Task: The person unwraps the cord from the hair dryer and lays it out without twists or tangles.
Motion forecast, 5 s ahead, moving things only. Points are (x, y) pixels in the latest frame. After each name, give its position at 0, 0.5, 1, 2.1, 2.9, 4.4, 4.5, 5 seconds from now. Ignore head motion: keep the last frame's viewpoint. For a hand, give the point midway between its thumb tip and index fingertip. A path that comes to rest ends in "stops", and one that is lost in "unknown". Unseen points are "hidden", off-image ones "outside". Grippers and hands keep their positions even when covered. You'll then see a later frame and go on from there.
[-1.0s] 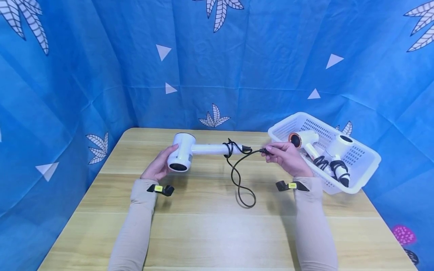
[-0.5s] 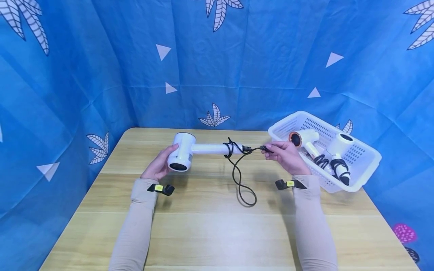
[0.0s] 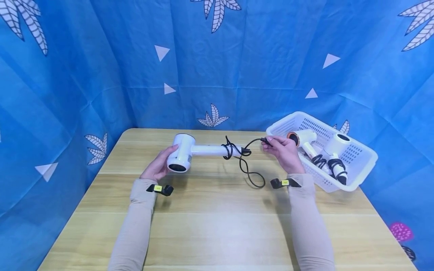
right hand: (263, 138) (267, 126) (275, 115) (282, 133) (272, 152) (272, 133) (272, 133) (276, 134)

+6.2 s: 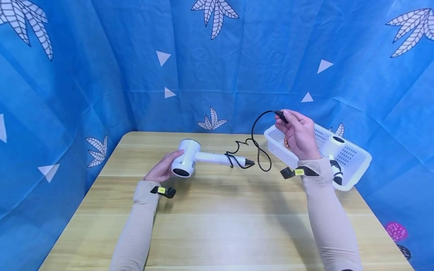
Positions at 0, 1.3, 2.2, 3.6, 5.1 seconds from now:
right hand: (280, 111) (283, 131) (270, 148) (283, 129) (317, 76)

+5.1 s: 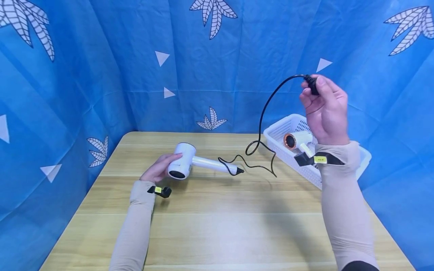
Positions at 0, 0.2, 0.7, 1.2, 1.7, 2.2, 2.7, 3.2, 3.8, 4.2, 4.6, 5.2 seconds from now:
white hair dryer with long handle and black cord: (192, 161) (192, 161) (182, 158) (159, 150) (155, 146) (150, 143) (147, 143) (146, 144) (139, 144) (146, 144) stops
left hand: (179, 157) (179, 158) (167, 156) (143, 148) (138, 144) (133, 144) (129, 144) (128, 145) (159, 139) (183, 142) (197, 151) (197, 153)
right hand: (314, 78) (338, 69) (376, 80) (338, 99) (306, 139) (285, 177) (300, 195) (282, 179) (268, 163) stops

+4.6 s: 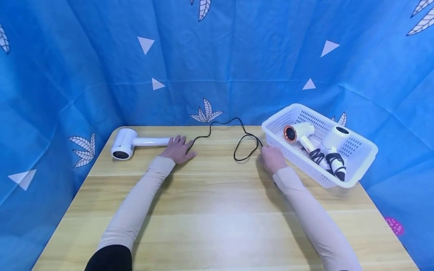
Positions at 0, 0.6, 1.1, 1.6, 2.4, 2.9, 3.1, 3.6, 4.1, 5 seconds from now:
cream-white hair dryer with black cord: (334, 145) (334, 145) (334, 145) (334, 145) (334, 145) (339, 150) (339, 149) (341, 148) (340, 144) (337, 130)
left hand: (190, 147) (190, 150) (181, 144) (193, 149) (230, 138) (269, 124) (277, 127) (295, 128) (312, 133) (310, 123)
right hand: (263, 157) (263, 160) (276, 166) (287, 171) (327, 155) (335, 169) (331, 169) (334, 168) (339, 166) (349, 146)

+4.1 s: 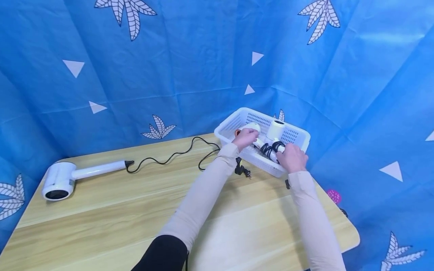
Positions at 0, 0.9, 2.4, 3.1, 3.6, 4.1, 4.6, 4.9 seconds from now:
cream-white hair dryer with black cord: (275, 136) (267, 124) (228, 137) (182, 145) (144, 172) (130, 187) (130, 183) (133, 176)
left hand: (256, 131) (252, 123) (219, 131) (171, 137) (133, 163) (117, 178) (115, 177) (116, 172)
right hand: (281, 155) (282, 136) (254, 138) (206, 176) (176, 175) (165, 171) (171, 167) (177, 157)

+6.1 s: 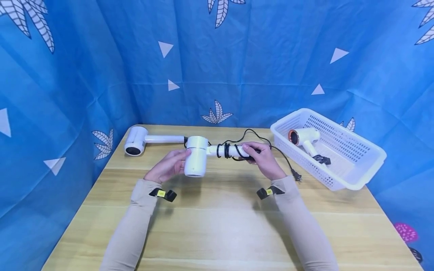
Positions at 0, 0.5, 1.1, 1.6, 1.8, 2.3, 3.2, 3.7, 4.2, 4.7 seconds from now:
right hand: (239, 146) (236, 148) (240, 164) (243, 158) (245, 157) (247, 161) (250, 149) (252, 146) stops

